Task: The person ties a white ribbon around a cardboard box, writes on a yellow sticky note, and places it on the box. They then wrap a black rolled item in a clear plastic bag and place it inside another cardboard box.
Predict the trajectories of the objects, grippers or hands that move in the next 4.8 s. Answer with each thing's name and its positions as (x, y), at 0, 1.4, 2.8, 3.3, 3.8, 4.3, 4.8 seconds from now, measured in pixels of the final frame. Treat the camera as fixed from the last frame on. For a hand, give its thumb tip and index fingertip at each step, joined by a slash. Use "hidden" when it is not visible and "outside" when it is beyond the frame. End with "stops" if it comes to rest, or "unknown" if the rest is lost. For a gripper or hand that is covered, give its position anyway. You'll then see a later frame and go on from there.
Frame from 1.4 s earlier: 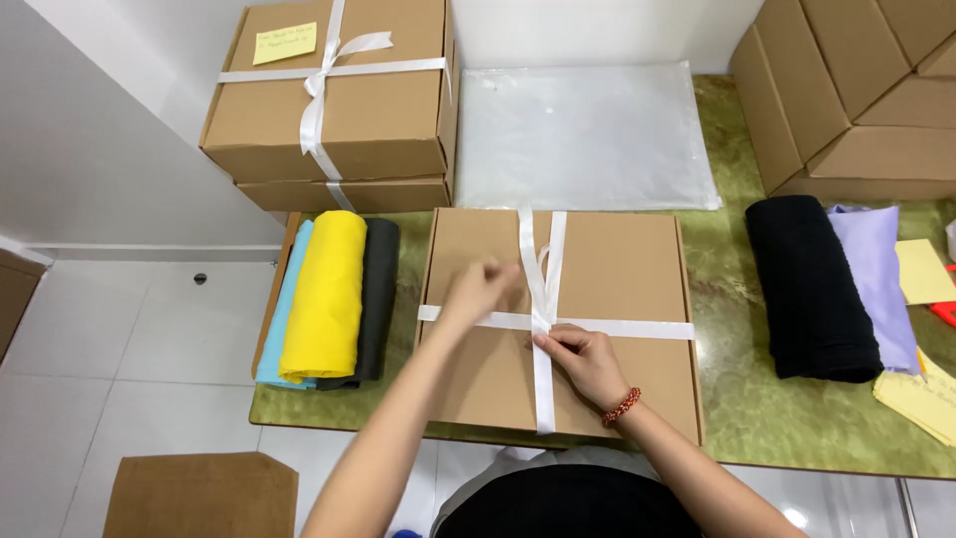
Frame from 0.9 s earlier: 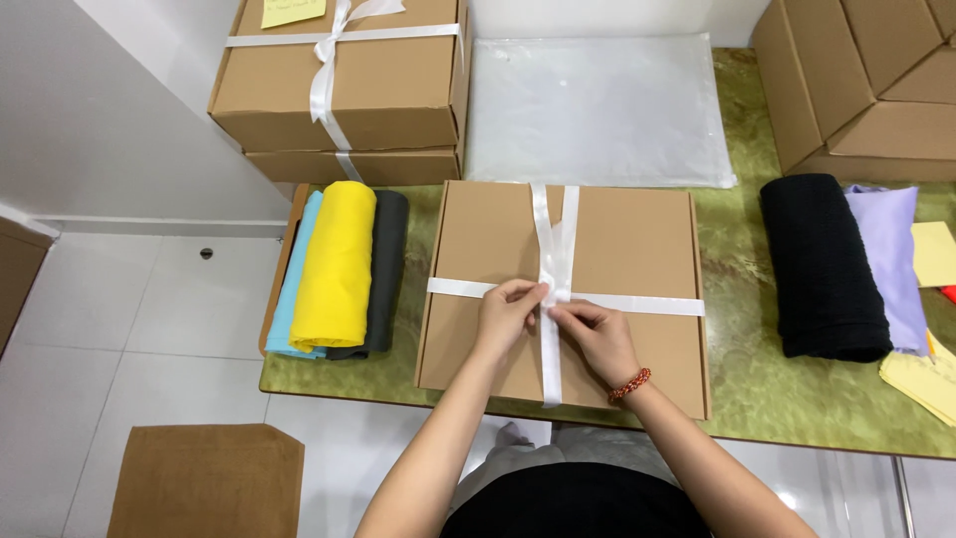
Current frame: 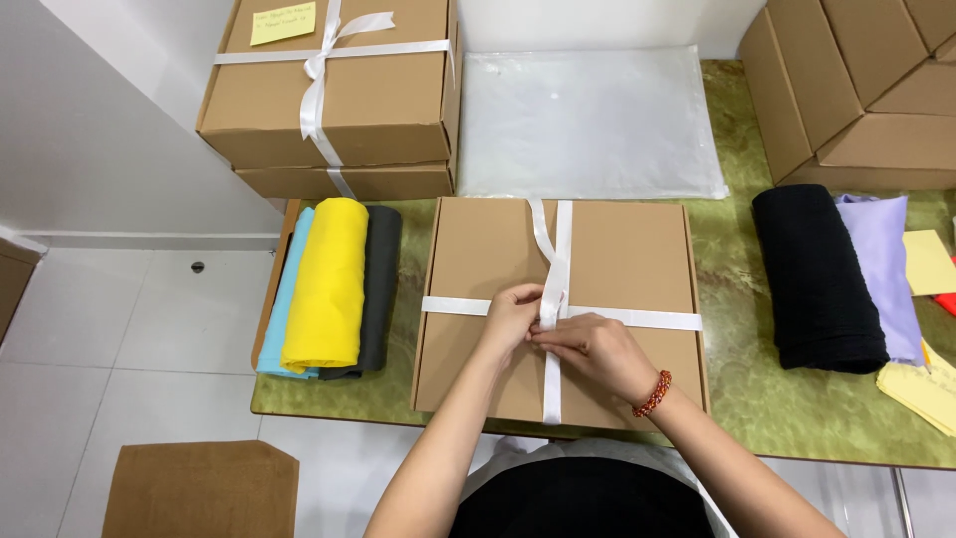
right hand: (544, 349)/(530, 340) (569, 199)/(564, 192) (578, 264)/(576, 253) (551, 364)/(547, 353) (514, 416)/(502, 407) (537, 267)/(530, 277) (600, 295)/(614, 293)

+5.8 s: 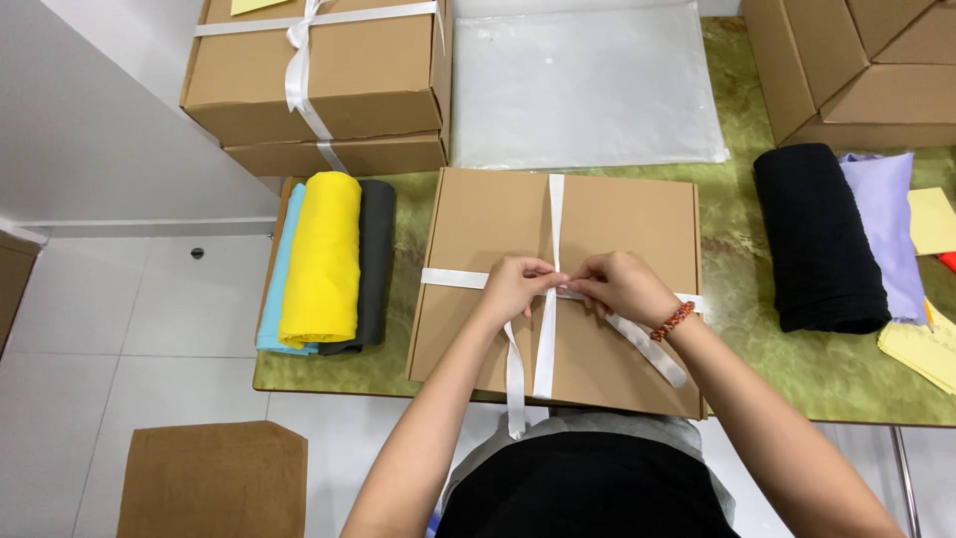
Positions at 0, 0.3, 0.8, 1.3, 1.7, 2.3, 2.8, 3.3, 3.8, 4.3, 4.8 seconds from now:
left hand: (565, 281)/(560, 275) (541, 293)/(537, 290) (524, 288)/(516, 291) (525, 289)/(511, 293) (520, 283)/(511, 288) (520, 302)/(508, 302) (520, 287)/(517, 294) (551, 263)/(553, 281) (555, 283)/(565, 282) (557, 293)/(555, 272) (556, 294)/(568, 279)
right hand: (573, 289)/(575, 295) (584, 297)/(584, 296) (583, 306)/(593, 308) (580, 273)/(581, 287) (564, 293)/(570, 304) (558, 302)/(567, 310) (556, 298)/(565, 314) (557, 293)/(554, 307) (566, 296)/(559, 288) (562, 299)/(554, 282) (566, 297)/(552, 281)

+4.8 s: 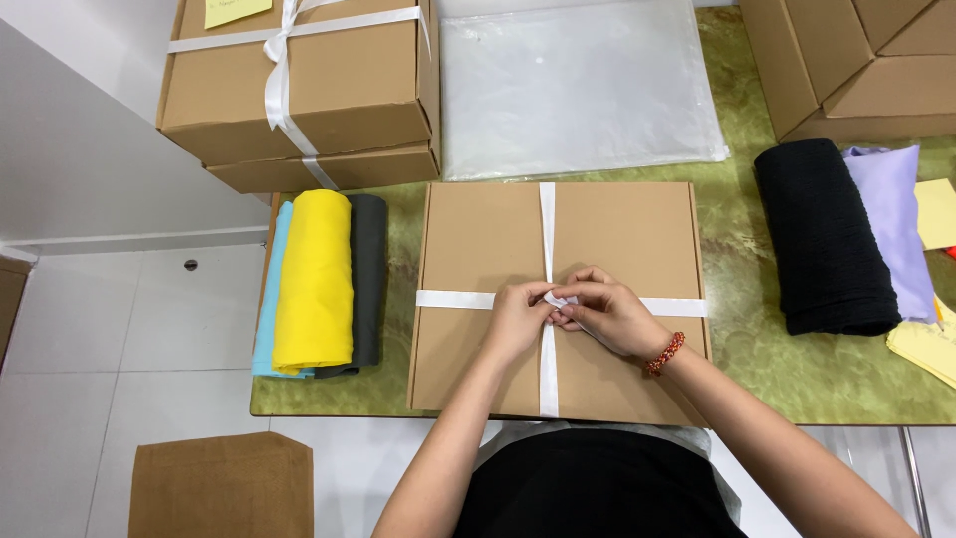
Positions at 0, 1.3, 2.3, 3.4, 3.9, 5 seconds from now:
left hand: (555, 305)/(566, 289) (561, 313)/(570, 312) (563, 314)/(577, 306) (564, 315)/(577, 306) (563, 313)/(575, 304) (555, 315)/(560, 300)
right hand: (565, 309)/(550, 293) (575, 313)/(566, 306) (577, 309)/(578, 305) (581, 319)/(571, 312) (582, 316)/(576, 312) (598, 304)/(596, 308)

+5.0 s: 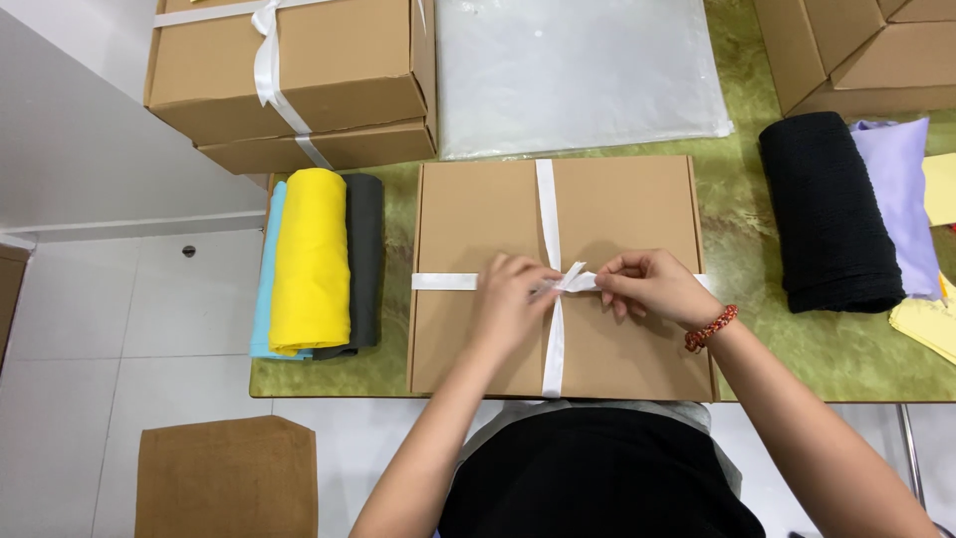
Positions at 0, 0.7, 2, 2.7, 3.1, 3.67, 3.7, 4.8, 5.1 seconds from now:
white satin ribbon: (563, 284) (562, 288) (564, 281) (570, 285) (568, 286) (544, 285) (543, 285) (538, 293) (535, 289)
left hand: (554, 295)/(559, 279) (528, 310)/(535, 298) (560, 292)/(556, 287) (563, 296)/(563, 292) (564, 295)/(565, 288) (506, 317)/(515, 300) (503, 315)/(512, 304) (533, 340)/(519, 341) (525, 290)/(512, 298)
right hand: (597, 283)/(596, 287) (598, 286)/(598, 291) (582, 297)/(573, 280) (589, 314)/(595, 322) (593, 330)/(604, 341) (585, 315)/(595, 306) (582, 316)/(593, 309) (547, 300)/(545, 288) (545, 302)/(544, 282)

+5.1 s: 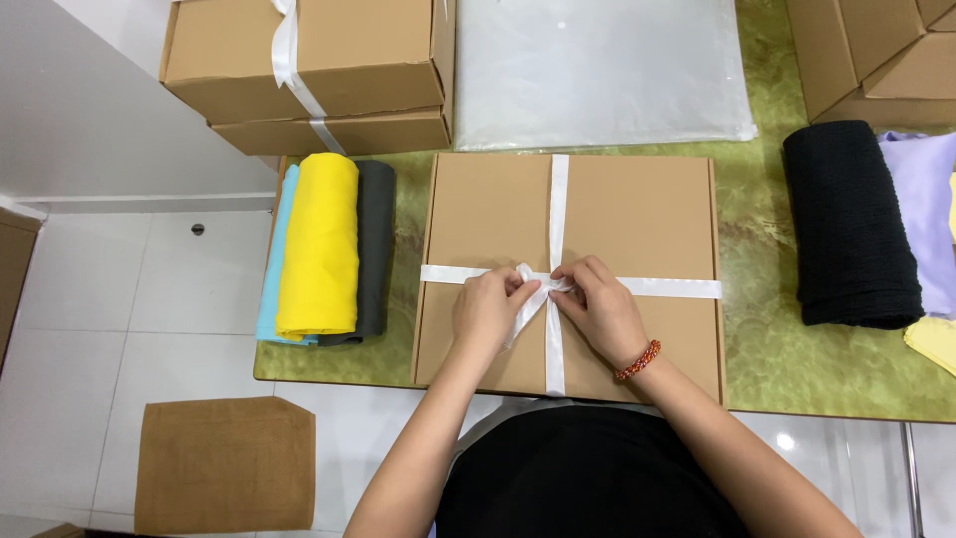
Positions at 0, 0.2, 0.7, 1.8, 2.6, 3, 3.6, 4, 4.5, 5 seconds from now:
left hand: (537, 285)/(524, 292) (543, 295)/(533, 285) (537, 270)/(531, 271) (547, 304)/(536, 259) (609, 314)/(613, 297) (745, 295)/(757, 291) (908, 283)/(910, 283) (885, 290)/(886, 292) (766, 295)/(773, 297) (755, 289)/(762, 288)
right hand: (556, 298)/(556, 278) (554, 300)/(558, 283) (549, 293)/(550, 289) (589, 289)/(596, 268) (695, 349)/(695, 345) (914, 298)/(907, 296) (946, 265)/(945, 280) (951, 239)/outside (930, 224)/(935, 241) (943, 213)/outside

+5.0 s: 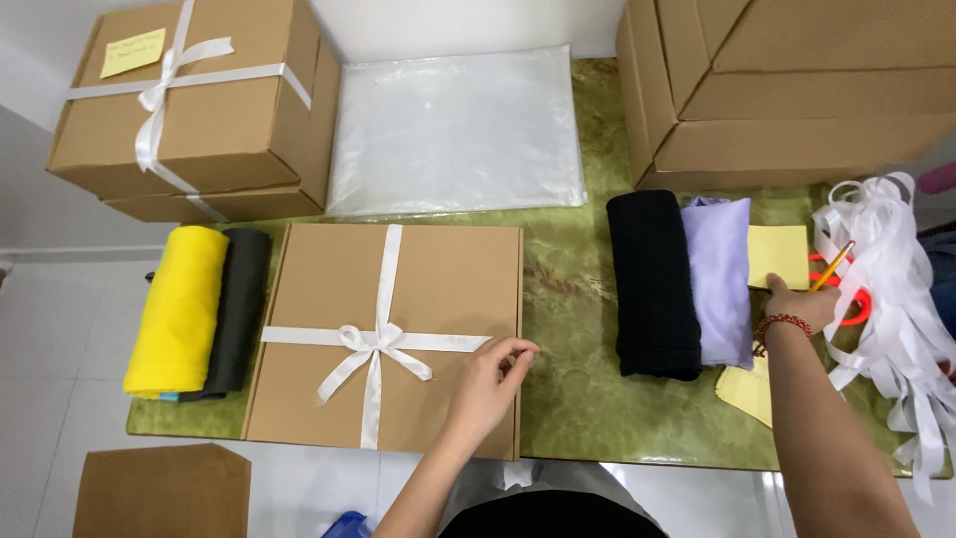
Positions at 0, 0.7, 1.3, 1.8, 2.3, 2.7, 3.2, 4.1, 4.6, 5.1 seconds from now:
yellow pencil: (829, 271) (596, 260) (555, 296) (534, 260) (501, 273) (484, 262) (490, 273) stops
yellow sticky note pad: (778, 257) (543, 322) (508, 331) (463, 296) stops
left hand: (527, 355)/(537, 354) (509, 326)/(502, 287) (430, 345)/(442, 332) (384, 283)/(387, 267) (418, 299)/(404, 240) stops
right hand: (769, 271)/(813, 289) (579, 283)/(577, 273) (536, 320)/(550, 316) (516, 256)/(509, 289) (511, 254)/(477, 269) (436, 260)/(440, 254) (438, 278)/(449, 286) (445, 278)/(453, 289) stops

